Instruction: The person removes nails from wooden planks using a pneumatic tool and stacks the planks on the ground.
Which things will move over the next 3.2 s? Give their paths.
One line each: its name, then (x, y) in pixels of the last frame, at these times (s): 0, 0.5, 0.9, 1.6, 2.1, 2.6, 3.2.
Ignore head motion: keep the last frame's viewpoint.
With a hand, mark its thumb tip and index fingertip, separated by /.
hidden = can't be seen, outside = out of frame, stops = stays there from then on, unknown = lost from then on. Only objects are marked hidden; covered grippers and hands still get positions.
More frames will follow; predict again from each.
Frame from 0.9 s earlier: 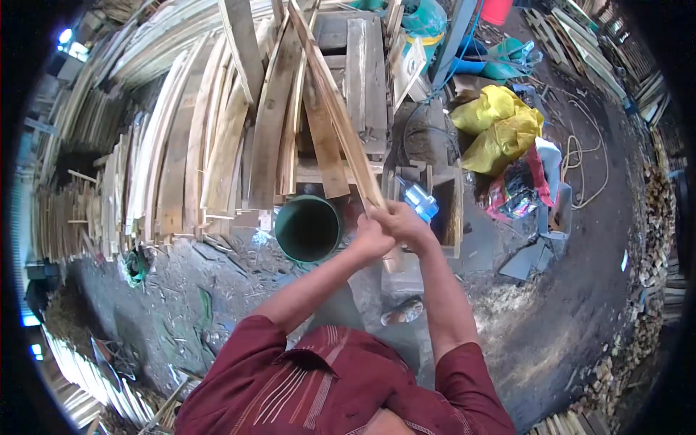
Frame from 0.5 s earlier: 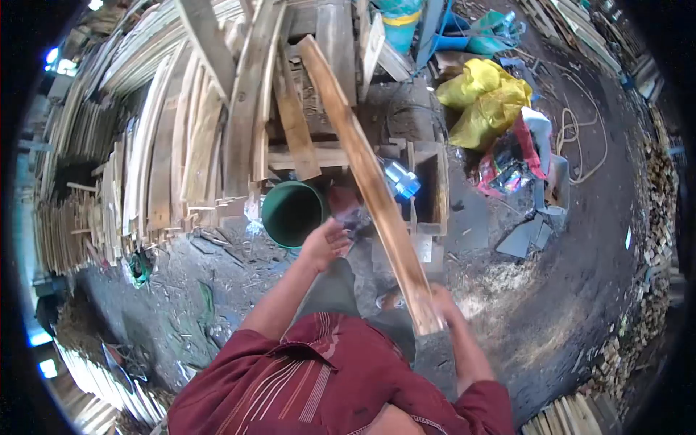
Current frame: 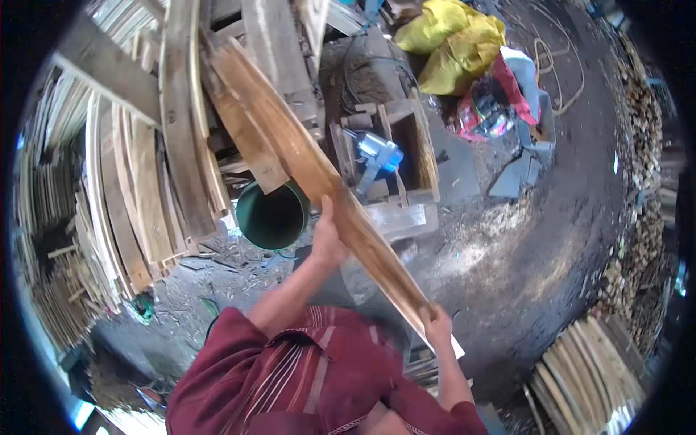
long brown wooden plank: (337, 201) (423, 174) (410, 170) stops
blue and silver pneumatic nail remover: (377, 153) (377, 153) (381, 153) (403, 152) (394, 156) (395, 160) (395, 137)
left hand: (325, 196)/(349, 195) (372, 187)/(355, 167) (369, 187)/(353, 152) (396, 175)/(390, 176) (388, 181)/(381, 182) (393, 182)/(387, 184) (389, 160)/(385, 163)
right hand: (424, 311)/(431, 311) (439, 245)/(440, 261) (426, 213)/(429, 227) (420, 217)/(425, 227) (419, 218)/(428, 228) stops

